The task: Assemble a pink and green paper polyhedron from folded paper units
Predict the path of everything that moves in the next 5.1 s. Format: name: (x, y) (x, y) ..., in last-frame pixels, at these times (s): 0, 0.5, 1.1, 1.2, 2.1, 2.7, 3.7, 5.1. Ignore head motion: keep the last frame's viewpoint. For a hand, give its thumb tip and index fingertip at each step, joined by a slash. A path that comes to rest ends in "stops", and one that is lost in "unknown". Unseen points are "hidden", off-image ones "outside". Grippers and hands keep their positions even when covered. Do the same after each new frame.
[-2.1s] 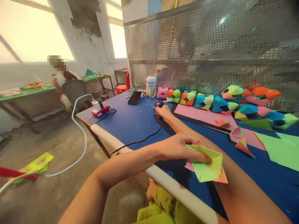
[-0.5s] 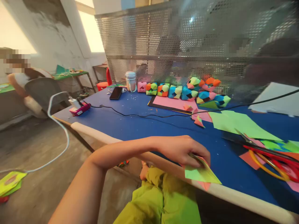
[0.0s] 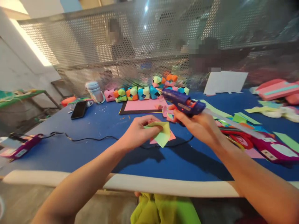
blue hot glue gun: (182, 103) (177, 115) (170, 118) (170, 118) (166, 127) (164, 132) (163, 135) (165, 132)
green and pink folded paper piece: (161, 133) (147, 121) (152, 127) (153, 127) (155, 133) (145, 129) (147, 131) (147, 131)
left hand: (162, 129)/(161, 131) (148, 120)/(146, 121) (154, 125)/(152, 127) (155, 126)/(153, 128) (155, 132)/(152, 133) (145, 128)/(147, 126) (145, 129)/(147, 129) (145, 130)/(147, 130)
right hand: (172, 112)/(169, 112) (173, 121)/(172, 120) (160, 125)/(163, 127) (161, 126)/(163, 127) unknown

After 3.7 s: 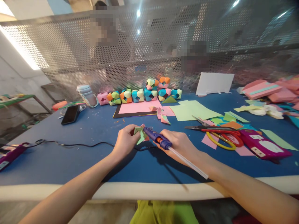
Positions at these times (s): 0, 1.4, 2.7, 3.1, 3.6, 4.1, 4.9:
blue hot glue gun: (157, 138) (159, 135) (161, 132) (160, 124) (165, 119) stops
green and pink folded paper piece: (141, 134) (142, 134) (140, 133) (143, 134) (146, 135) (153, 142) (152, 145)
left hand: (139, 133)/(142, 132) (139, 134)/(141, 133) (137, 133)/(140, 132) (143, 133)/(144, 132) (147, 135)/(144, 134) (154, 136)/(151, 137) (151, 136)/(151, 140)
right hand: (159, 141)/(162, 141) (158, 139)/(164, 140) (159, 137)/(164, 139) (158, 127)/(158, 127) (162, 133)/(168, 138) (154, 135)/(158, 139) (155, 136)/(154, 139)

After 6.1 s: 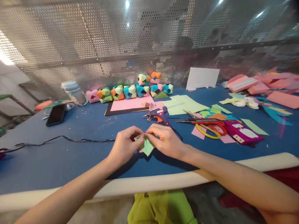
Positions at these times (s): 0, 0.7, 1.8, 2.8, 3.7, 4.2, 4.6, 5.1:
blue hot glue gun: (156, 114) (156, 114) (156, 114) (156, 113) (149, 128) stops
green and pink folded paper piece: (146, 144) (146, 135) (144, 137) (135, 130) (135, 132) stops
left hand: (144, 135)/(143, 139) (143, 131)/(141, 136) (147, 132)/(146, 133) (137, 127)/(135, 128) (136, 127)/(135, 130) (136, 128)/(134, 131) stops
right hand: (146, 134)/(146, 139) (147, 131)/(145, 130) (146, 131)/(148, 138) (154, 122)/(152, 118) (148, 133)/(154, 134) stops

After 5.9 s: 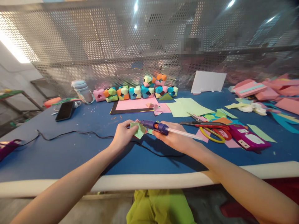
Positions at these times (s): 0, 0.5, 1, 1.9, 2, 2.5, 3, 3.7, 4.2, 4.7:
blue hot glue gun: (156, 126) (162, 114) (152, 124) (149, 124) stops
green and pink folded paper piece: (139, 129) (133, 124) (131, 123) (147, 138) (147, 141) (150, 141) (151, 141) (148, 145) (150, 145) (148, 142)
left hand: (139, 126)/(138, 129) (133, 122)/(133, 123) (131, 119)/(130, 120) (148, 130)/(147, 134) (150, 133)/(148, 137) (150, 133)/(149, 135) (149, 133)/(149, 136) (151, 134)/(149, 138) (150, 135)/(149, 139) (144, 138)/(143, 140)
right hand: (154, 131)/(159, 134) (155, 120)/(155, 123) (149, 128)/(146, 125) (155, 131)/(153, 128) (152, 134)/(150, 132) (152, 133)/(152, 137) (153, 134)/(149, 135) (157, 140)/(149, 140) (153, 135)/(153, 141) (150, 140)/(149, 140)

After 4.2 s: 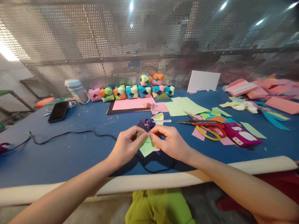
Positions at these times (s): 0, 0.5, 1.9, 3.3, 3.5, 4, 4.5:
blue hot glue gun: (147, 124) (147, 124) (151, 124) (152, 127) stops
green and pink folded paper piece: (148, 145) (145, 142) (139, 130) (133, 128) stops
left hand: (148, 135)/(146, 139) (142, 138)/(141, 140) (139, 127)/(136, 133) (129, 128)/(129, 131) stops
right hand: (150, 135)/(151, 140) (148, 140)/(147, 140) (158, 127)/(163, 132) (151, 131)/(157, 133) stops

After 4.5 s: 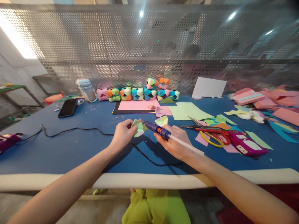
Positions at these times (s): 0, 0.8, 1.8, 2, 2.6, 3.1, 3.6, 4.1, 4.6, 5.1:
blue hot glue gun: (157, 129) (165, 119) (156, 124) stops
green and pink folded paper piece: (139, 128) (137, 125) (147, 134) (151, 140) (151, 142) (151, 142) (150, 143) (152, 146) (151, 145) (151, 148)
left hand: (135, 128)/(133, 132) (135, 125)/(135, 128) (149, 131)/(144, 135) (152, 135)/(147, 140) (151, 132)/(150, 137) (151, 132)/(147, 137) (151, 133)/(147, 138) (153, 135)/(152, 140) (152, 133)/(150, 137) (151, 141)/(150, 142)
right hand: (156, 133)/(161, 136) (160, 124)/(159, 128) (156, 136)/(156, 138) (154, 135)/(154, 136) (152, 135)/(154, 137) (153, 136)/(154, 137) (158, 139)/(151, 140) (155, 135)/(156, 142) (156, 135)/(152, 139) (156, 138)/(157, 144)

